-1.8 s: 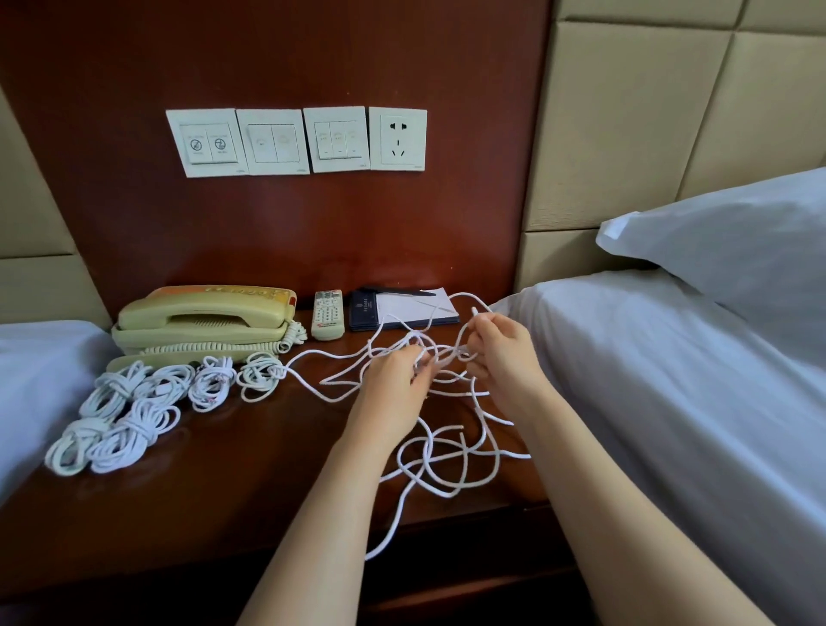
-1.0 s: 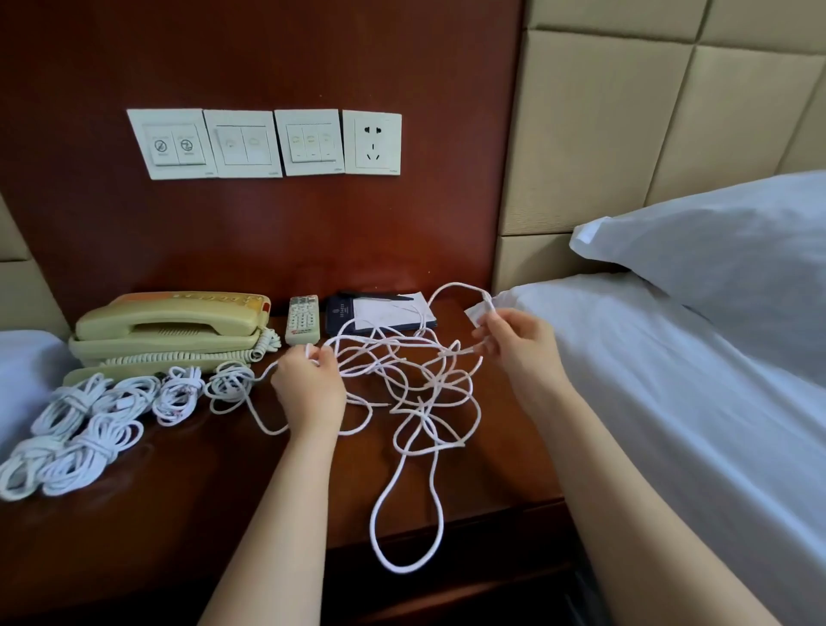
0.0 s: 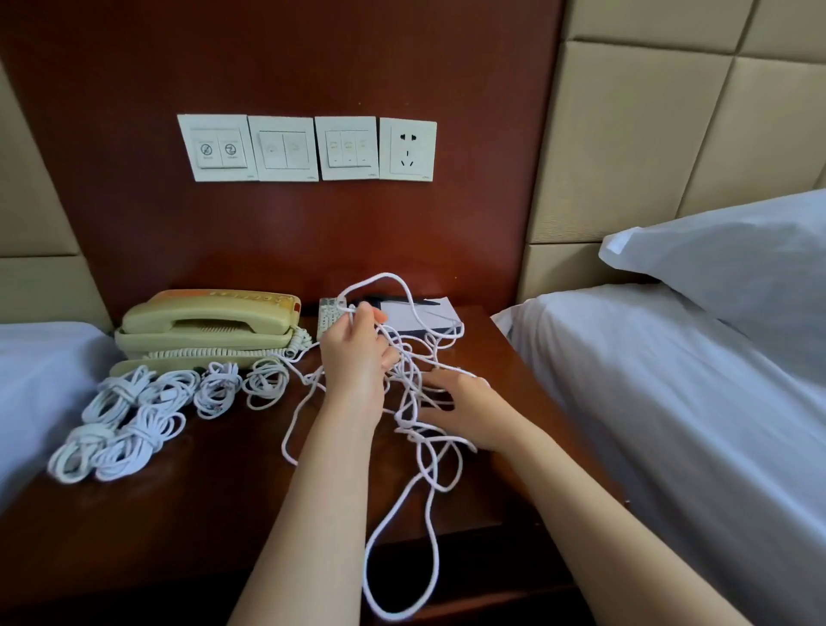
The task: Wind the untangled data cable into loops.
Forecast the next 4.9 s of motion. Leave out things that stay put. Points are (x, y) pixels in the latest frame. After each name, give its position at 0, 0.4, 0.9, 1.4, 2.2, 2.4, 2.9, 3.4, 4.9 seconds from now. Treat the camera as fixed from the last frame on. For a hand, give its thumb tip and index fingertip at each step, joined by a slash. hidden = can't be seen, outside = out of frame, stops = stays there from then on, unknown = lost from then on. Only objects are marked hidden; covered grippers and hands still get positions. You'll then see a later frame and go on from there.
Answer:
white data cable: (400, 323) (354, 300) (353, 314) (396, 293) (429, 244) (414, 241) (413, 240) (423, 234) (451, 244)
tangle of white cables: (413, 413) (412, 368) (414, 403) (434, 342) (436, 269) (417, 266) (429, 281) (432, 286) (444, 301)
left hand: (366, 309)/(384, 324) (295, 275)/(315, 288) (312, 288)/(331, 295) (417, 310)/(401, 345) (376, 213)/(389, 234) (411, 234)/(404, 252) (374, 244)/(377, 267) (364, 226)/(387, 247) (293, 338)/(293, 348)
right hand: (413, 408)/(407, 388) (439, 360)/(436, 363) (379, 357)/(397, 372) (414, 278)/(415, 305) (430, 200)/(437, 220) (400, 195)/(408, 218) (451, 212)/(443, 214) (452, 212)/(446, 212) (577, 204)/(563, 194)

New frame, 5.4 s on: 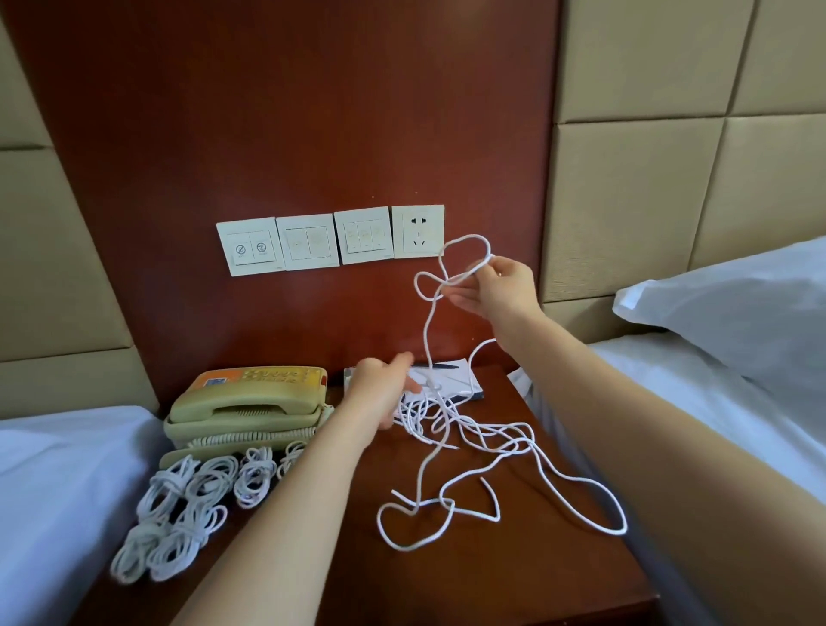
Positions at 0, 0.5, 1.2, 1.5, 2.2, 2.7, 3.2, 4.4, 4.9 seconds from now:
white data cable: (436, 303) (414, 352) (390, 384) (404, 365) (388, 416) (443, 307) (402, 258) (364, 448) (362, 501)
left hand: (406, 352)/(418, 388) (405, 352)/(398, 384) (354, 380)/(335, 401) (353, 383)/(336, 403) (261, 389)/(251, 400) (342, 281)/(378, 308) (308, 170)/(367, 206) (346, 453)/(333, 505) (330, 452)/(309, 524)
right hand: (481, 277)/(462, 276) (427, 346)/(424, 344) (389, 382)/(396, 406) (429, 344)/(421, 356) (484, 394)/(511, 403) (456, 251)/(468, 274) (415, 159)/(414, 194) (389, 438)/(371, 466) (363, 445)/(365, 492)

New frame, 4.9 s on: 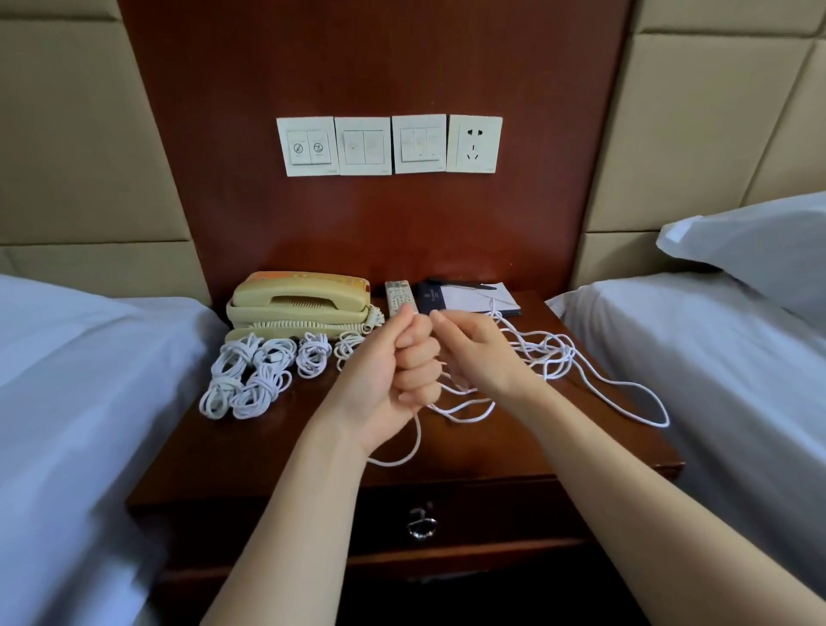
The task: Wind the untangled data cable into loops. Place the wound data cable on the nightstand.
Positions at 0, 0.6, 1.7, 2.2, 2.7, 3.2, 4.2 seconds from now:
white data cable: (435, 348) (388, 409) (433, 362) (387, 397) (425, 374) (435, 359) (434, 368)
left hand: (413, 301)/(401, 346) (347, 313)/(362, 345) (421, 322)/(419, 364) (358, 326)/(368, 349) (430, 349)/(440, 379) (441, 331)/(432, 383) (415, 322)/(446, 382)
right hand: (431, 312)/(433, 349) (390, 423)/(424, 431) (438, 362)/(443, 392) (397, 402)/(414, 416) (419, 350)/(431, 358) (446, 331)/(462, 366) (426, 343)/(444, 358)

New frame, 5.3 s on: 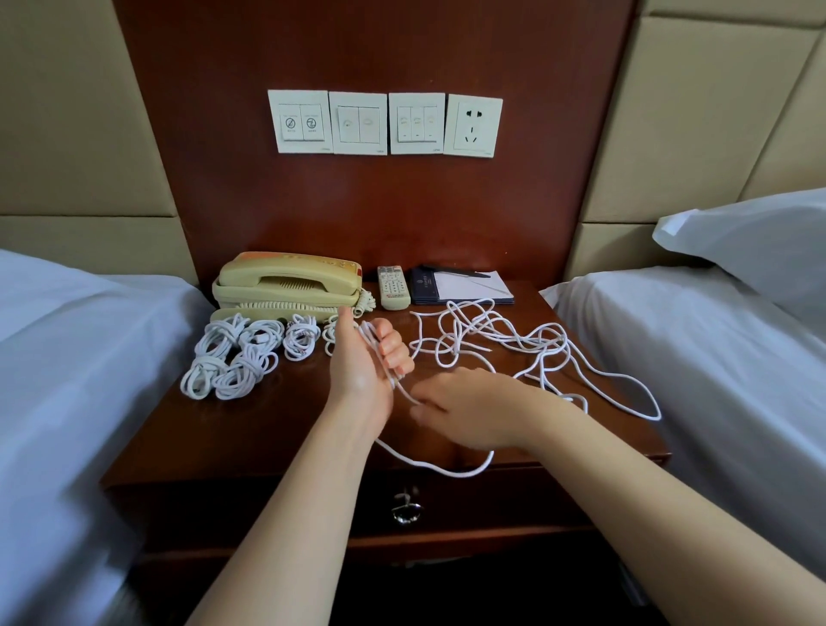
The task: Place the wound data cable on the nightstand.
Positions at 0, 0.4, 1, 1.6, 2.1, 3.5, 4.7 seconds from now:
white data cable: (381, 358) (412, 356) (432, 367) (375, 354) (406, 365) (361, 352) (420, 351)
left hand: (346, 300)/(379, 334) (391, 298)/(446, 358) (421, 302)/(444, 371) (334, 296)/(376, 329) (385, 304)/(424, 366) (328, 304)/(364, 325) (416, 305)/(428, 356)
right hand: (407, 405)/(428, 418) (402, 341)/(430, 355) (443, 348)/(467, 376) (410, 394)/(445, 427) (418, 365)/(421, 379) (384, 408)/(410, 411) (435, 334)/(472, 364)

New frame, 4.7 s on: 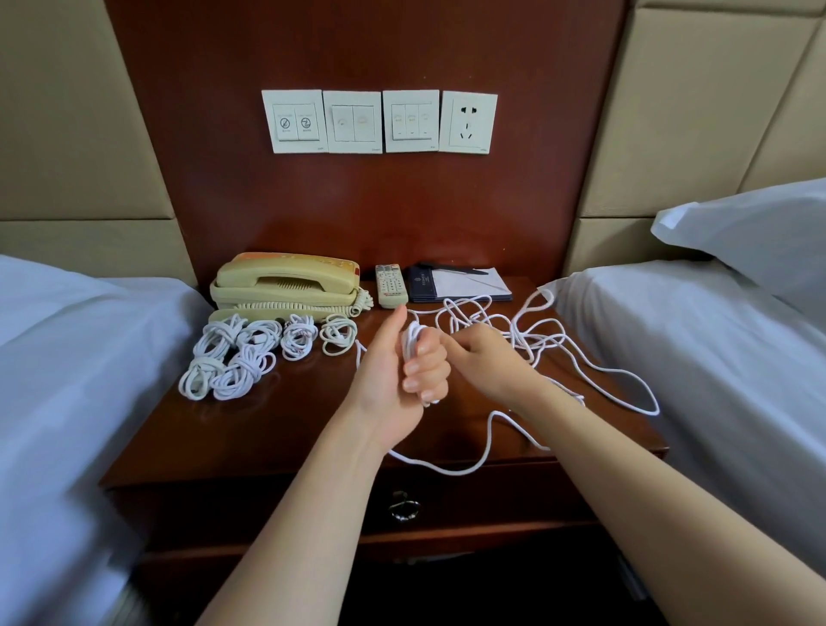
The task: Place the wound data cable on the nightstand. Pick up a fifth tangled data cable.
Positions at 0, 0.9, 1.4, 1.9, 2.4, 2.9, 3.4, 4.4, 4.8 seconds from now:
white data cable: (414, 348) (376, 355) (435, 379) (450, 372) (445, 379) (438, 342) (423, 337) (431, 369) (453, 363)
left hand: (410, 302)/(421, 353) (353, 298)/(388, 334) (423, 304)/(458, 383) (446, 323)/(422, 373) (421, 304)/(415, 365) (397, 308)/(441, 316) (385, 295)/(411, 347) (423, 324)/(412, 370) (454, 330)/(445, 372)
right hand: (430, 331)/(467, 361) (387, 366)/(417, 381) (429, 344)/(472, 350) (436, 320)/(447, 367) (418, 320)/(426, 362) (425, 302)/(446, 353) (442, 294)/(460, 348) (417, 347)/(471, 359) (434, 308)/(458, 363)

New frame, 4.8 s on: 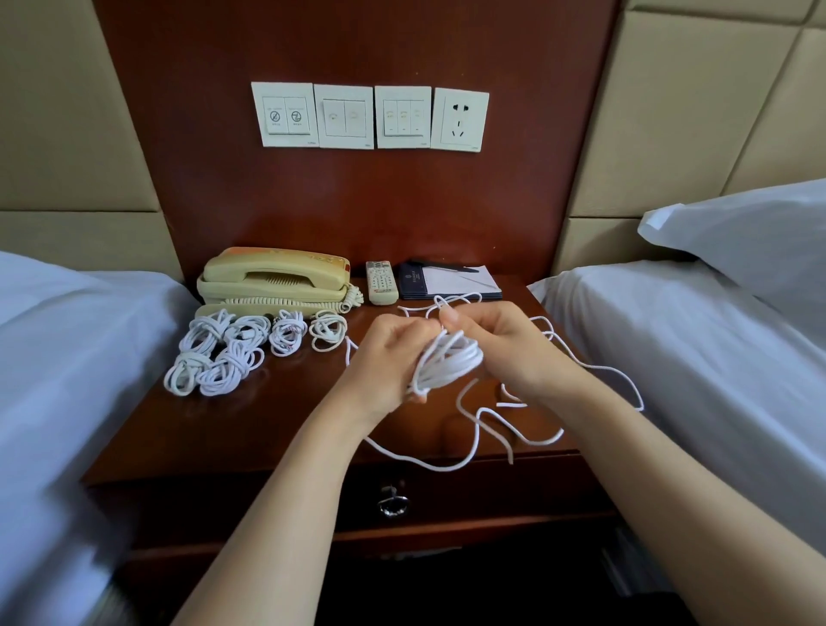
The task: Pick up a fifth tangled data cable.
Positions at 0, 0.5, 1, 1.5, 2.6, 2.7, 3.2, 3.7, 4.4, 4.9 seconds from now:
white data cable: (443, 359) (396, 332) (444, 368) (409, 330) (430, 352) (432, 355) (438, 355) (426, 340) (431, 347) (442, 337)
left hand: (444, 326)/(435, 368) (356, 299)/(353, 346) (432, 323)/(432, 368) (374, 290)/(386, 344) (407, 309)/(416, 363) (406, 310)/(415, 364) (410, 312)/(408, 365) (396, 313)/(417, 355) (413, 305)/(446, 337) (423, 305)/(452, 328)
right hand: (424, 304)/(448, 359) (390, 365)/(399, 384) (429, 324)/(466, 344) (411, 355)/(423, 377) (432, 328)/(427, 337) (435, 326)/(432, 338) (451, 341)/(441, 351) (418, 348)/(422, 350) (430, 334)/(427, 341) (439, 339)/(440, 331)

